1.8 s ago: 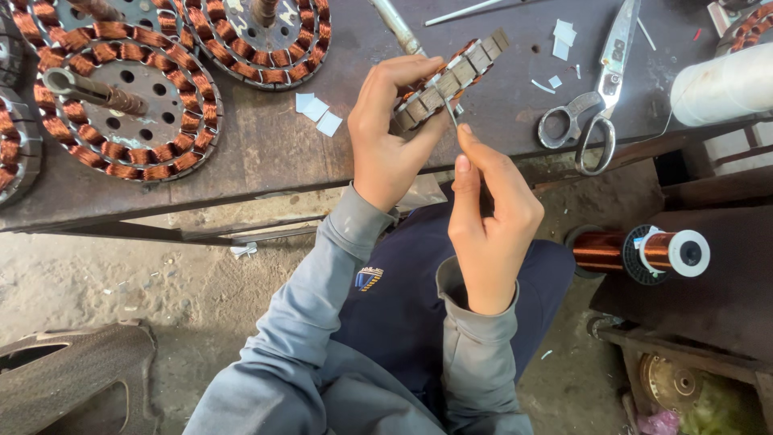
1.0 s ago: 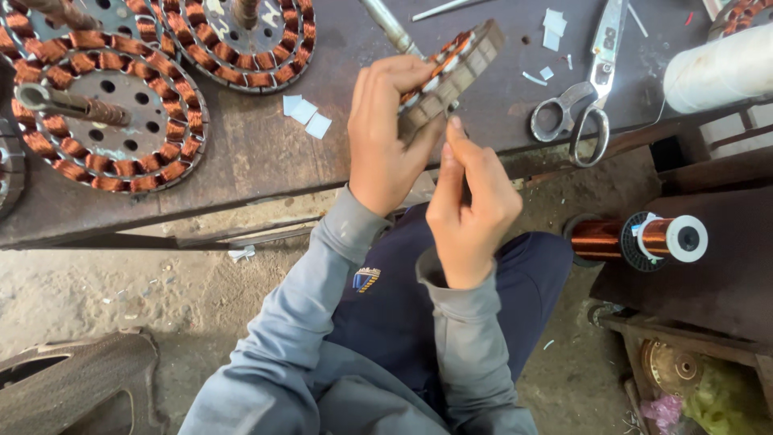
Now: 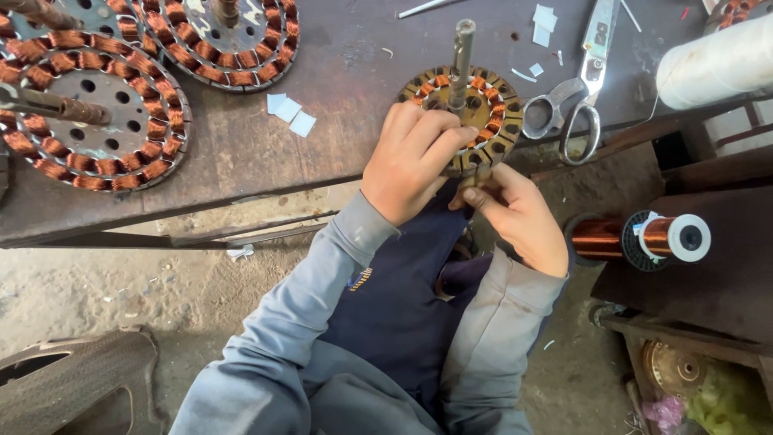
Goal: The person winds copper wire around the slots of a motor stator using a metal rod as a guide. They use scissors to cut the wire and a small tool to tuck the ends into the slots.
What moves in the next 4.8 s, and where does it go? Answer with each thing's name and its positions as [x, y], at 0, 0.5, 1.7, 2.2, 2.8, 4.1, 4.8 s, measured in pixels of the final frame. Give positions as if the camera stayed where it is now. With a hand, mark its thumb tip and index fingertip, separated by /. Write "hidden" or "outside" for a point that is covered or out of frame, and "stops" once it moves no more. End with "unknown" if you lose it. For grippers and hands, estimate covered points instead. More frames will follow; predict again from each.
yellow stator with copper coils and shaft: [459, 118] [476, 128] [459, 106] [442, 98] [428, 110] stops
small black-handled screwdriver: hidden hidden hidden [537, 154] [525, 129] [496, 112] [496, 112]
thin copper lead wire: hidden hidden hidden hidden hidden [412, 179] [431, 183]
left hand: [449, 160]/[471, 130] [472, 193]/[465, 127] [485, 111]/[491, 52] [436, 128]/[432, 82] [427, 127]/[421, 88] [412, 217]/[417, 206] [402, 189]/[414, 157]
right hand: [466, 193]/[466, 190] [562, 164]/[531, 160] [498, 139]/[524, 115] [501, 136]/[518, 113] [500, 163]/[543, 108] [425, 179]/[417, 161] [446, 222]/[438, 213]

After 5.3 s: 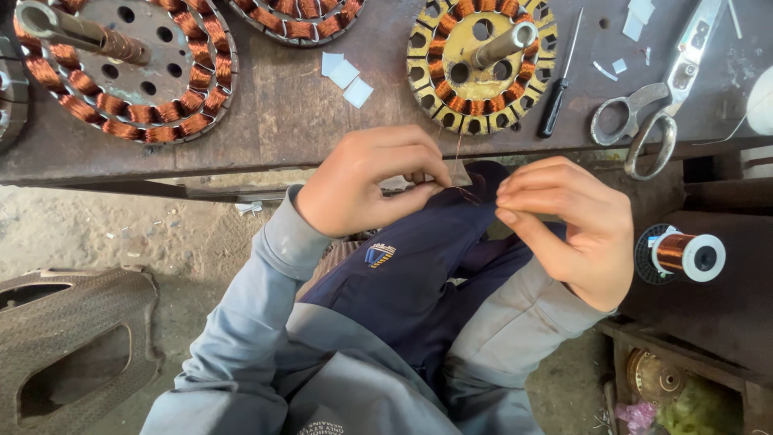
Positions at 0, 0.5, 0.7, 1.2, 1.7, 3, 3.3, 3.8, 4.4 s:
thin copper lead wire: [463, 191] [458, 176] [465, 175] [463, 182] [451, 148] [443, 121] [435, 121] [433, 118] [444, 164]
left hand: [430, 192]/[437, 179] [430, 187]/[436, 175] [433, 181]/[438, 166] [434, 183]/[438, 172] [437, 153]/[435, 138] [421, 124]/[419, 113] [419, 116]/[415, 106] [413, 114]/[411, 107] [429, 172]/[433, 160]
right hand: [500, 212]/[507, 197] [463, 194]/[468, 184] [486, 197]/[491, 188] [524, 218]/[523, 212] [456, 168]/[463, 141] [463, 132]/[482, 111] [444, 133]/[457, 128] [512, 119]/[518, 135] [574, 120]/[610, 121]

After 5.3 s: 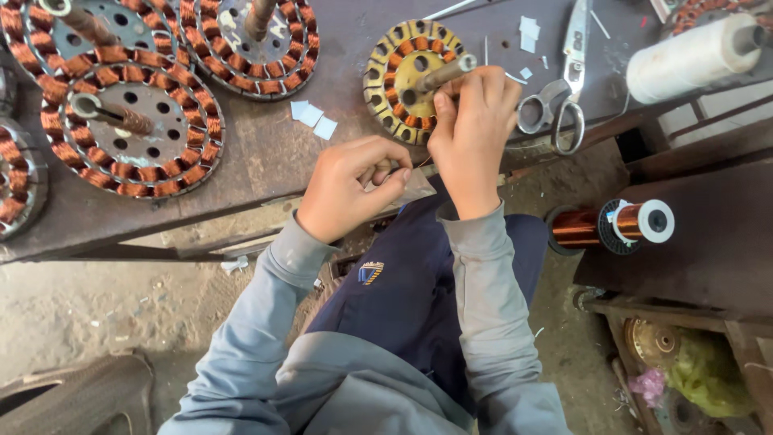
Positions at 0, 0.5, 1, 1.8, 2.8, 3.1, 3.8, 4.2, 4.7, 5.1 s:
thin copper lead wire: [420, 164] [423, 160] [407, 161] [407, 160] [405, 171] [415, 174] [436, 154] [440, 168] [408, 162] [417, 161]
left hand: [403, 178]/[403, 165] [399, 169]/[397, 159] [390, 161]/[387, 152] [421, 211]/[422, 200] [398, 223]/[409, 204] [394, 223]/[396, 211] [421, 146]/[429, 134] [423, 160]/[426, 148] [401, 208]/[415, 195] [418, 214]/[439, 178]
right hand: [441, 100]/[449, 95] [456, 128]/[455, 138] [430, 162]/[437, 162] [467, 150]/[477, 186] [421, 177]/[421, 172] [418, 188]/[417, 189] [414, 214]/[425, 216] [448, 177]/[438, 195] [422, 175]/[411, 170] [428, 182]/[418, 185]

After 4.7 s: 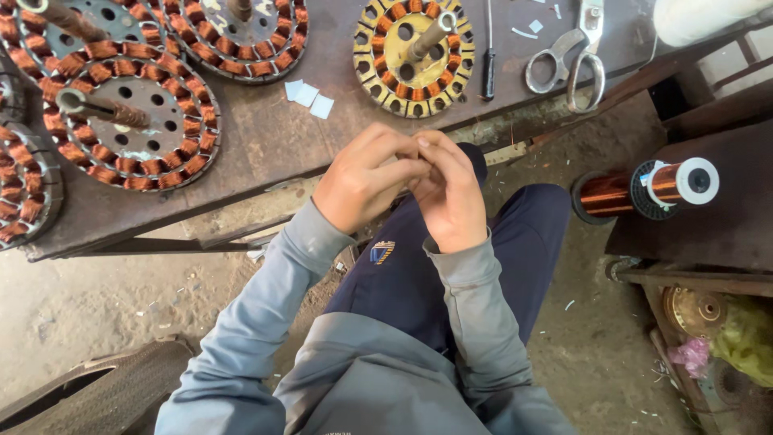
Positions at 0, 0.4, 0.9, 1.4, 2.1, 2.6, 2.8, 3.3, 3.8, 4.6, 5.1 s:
large steel scissors: [587, 30] [587, 30] [587, 30] [587, 30] [590, 62] [557, 126] [556, 135] [591, 145] [586, 119] [558, 135] [567, 127]
thin copper lead wire: [413, 130] [424, 128] [438, 125] [452, 122] hidden hidden hidden hidden hidden hidden hidden
left hand: [409, 180]/[421, 163] [426, 183]/[443, 142] [429, 115]/[442, 96] [429, 123]/[435, 111] [431, 105]/[425, 99] [496, 109]/[491, 99] [615, 23]/[607, 19] [635, 14]/outside [617, 55]/[601, 28] [590, 85]/[600, 65] [586, 81]/[608, 44]
right hand: [430, 144]/[419, 141] [436, 150]/[426, 154] [462, 135]/[447, 138] [553, 113]/[541, 112] [553, 93]/[587, 80] [534, 159]/[548, 148] [533, 167]/[541, 164] [549, 166]/[544, 170] [548, 150]/[535, 154] [529, 152]/[521, 162] [542, 151]/[532, 164]

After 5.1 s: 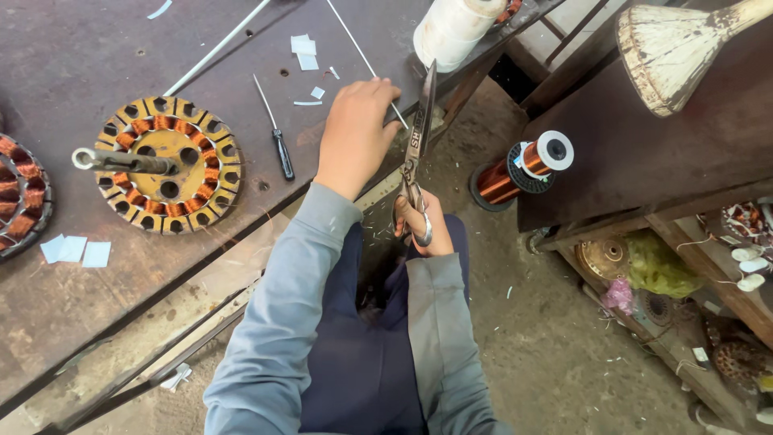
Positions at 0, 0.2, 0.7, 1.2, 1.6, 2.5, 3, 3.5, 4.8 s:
large steel scissors: [412, 163] [413, 163] [406, 162] [398, 180] [394, 178] [395, 183] [394, 183] [394, 181] [393, 174]
long thin white sleeve tube: [361, 54] [365, 55] [356, 35] [365, 41] [374, 51] [371, 65] [367, 65] [365, 67] [371, 72]
left hand: [398, 127]/[397, 92] [398, 122]/[406, 88] [389, 80]/[387, 63] [374, 68]/[369, 68] [380, 73]/[377, 69] [384, 112]/[377, 81] [374, 108]/[364, 81] [383, 120]/[373, 94] [394, 123]/[387, 93]
right hand: [397, 196]/[398, 205] [400, 194]/[398, 203] [412, 199]/[388, 204] [399, 208]/[374, 204] [370, 219]/[385, 217] [374, 220]/[383, 212] [376, 221]/[385, 214] [369, 220]/[381, 209] [364, 213]/[373, 203]

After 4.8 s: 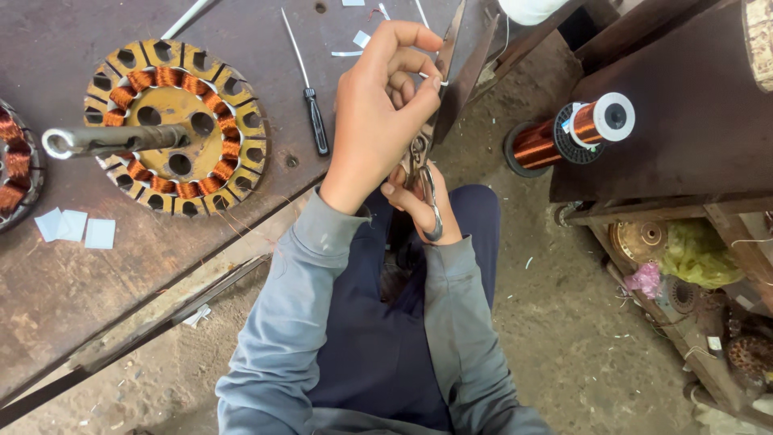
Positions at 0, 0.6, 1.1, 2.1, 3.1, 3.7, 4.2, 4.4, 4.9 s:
large steel scissors: [420, 143] [417, 143] [420, 134] [344, 344] [350, 391] [378, 342] [397, 307] [390, 319] [355, 327]
long thin white sleeve tube: [423, 17] hidden hidden [61, 349] stops
short white sleeve piece: hidden [431, 76] [414, 62] [261, 356] outside hidden hidden hidden [198, 250]
left hand: [432, 82]/[428, 43] [430, 79]/[425, 42] [420, 63]/[417, 45] [279, 361]/[261, 345] outside outside [192, 249]/[152, 213] [224, 221]/[218, 200] [200, 237]/[185, 228]
right hand: [382, 186]/[393, 173] [390, 188]/[403, 186] [396, 184]/[405, 175] [386, 363]/[369, 329] [323, 348]/[322, 330] [401, 297]/[409, 279] [408, 353]/[428, 338] [383, 384]/[402, 353] [346, 381]/[356, 343]

